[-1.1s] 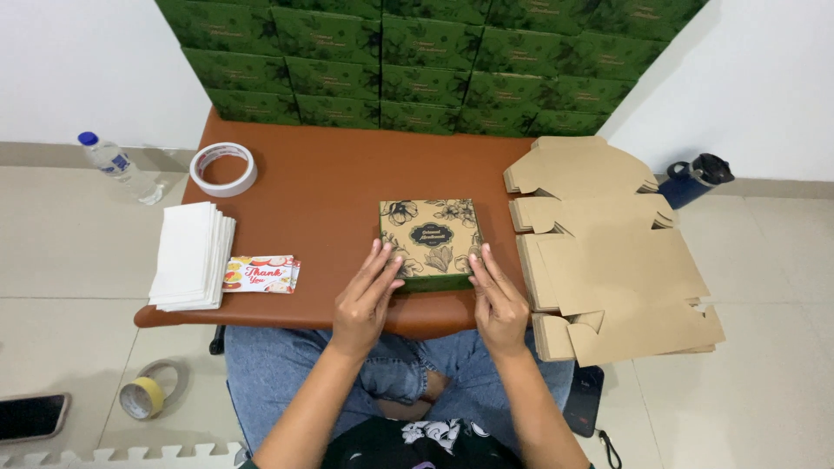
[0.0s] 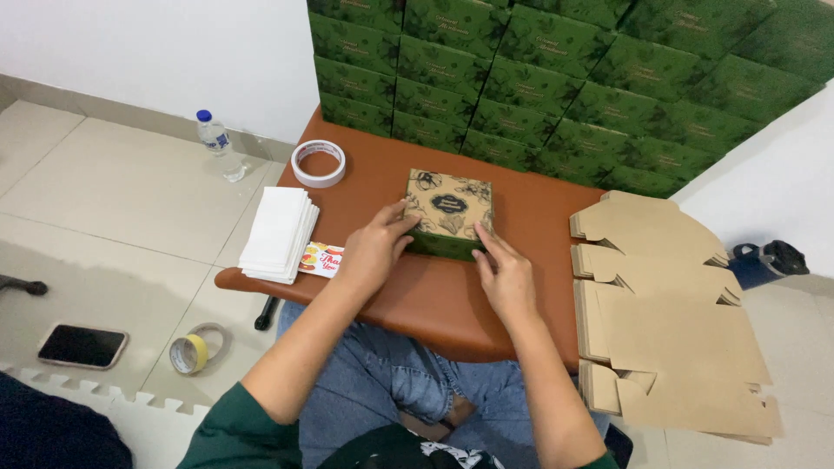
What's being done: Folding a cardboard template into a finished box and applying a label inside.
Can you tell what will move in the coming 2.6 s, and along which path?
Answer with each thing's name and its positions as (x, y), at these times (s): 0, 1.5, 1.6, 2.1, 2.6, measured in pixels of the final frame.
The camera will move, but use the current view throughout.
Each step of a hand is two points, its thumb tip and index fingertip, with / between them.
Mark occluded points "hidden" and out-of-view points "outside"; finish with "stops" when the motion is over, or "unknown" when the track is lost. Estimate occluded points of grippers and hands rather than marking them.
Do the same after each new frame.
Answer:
floral kraft and green box: (447, 212) (387, 153) (386, 153) (368, 150) (365, 150)
white tape roll: (318, 163) (353, 109) (380, 115) (449, 155) (438, 175)
left hand: (408, 240)/(417, 222) (354, 146)/(357, 135) (383, 149)/(384, 139) (453, 182)/(452, 176) (378, 178)/(396, 150)
right hand: (478, 256)/(474, 227) (411, 190)/(405, 163) (399, 192)/(394, 163) (473, 161)/(480, 151) (457, 174)/(464, 171)

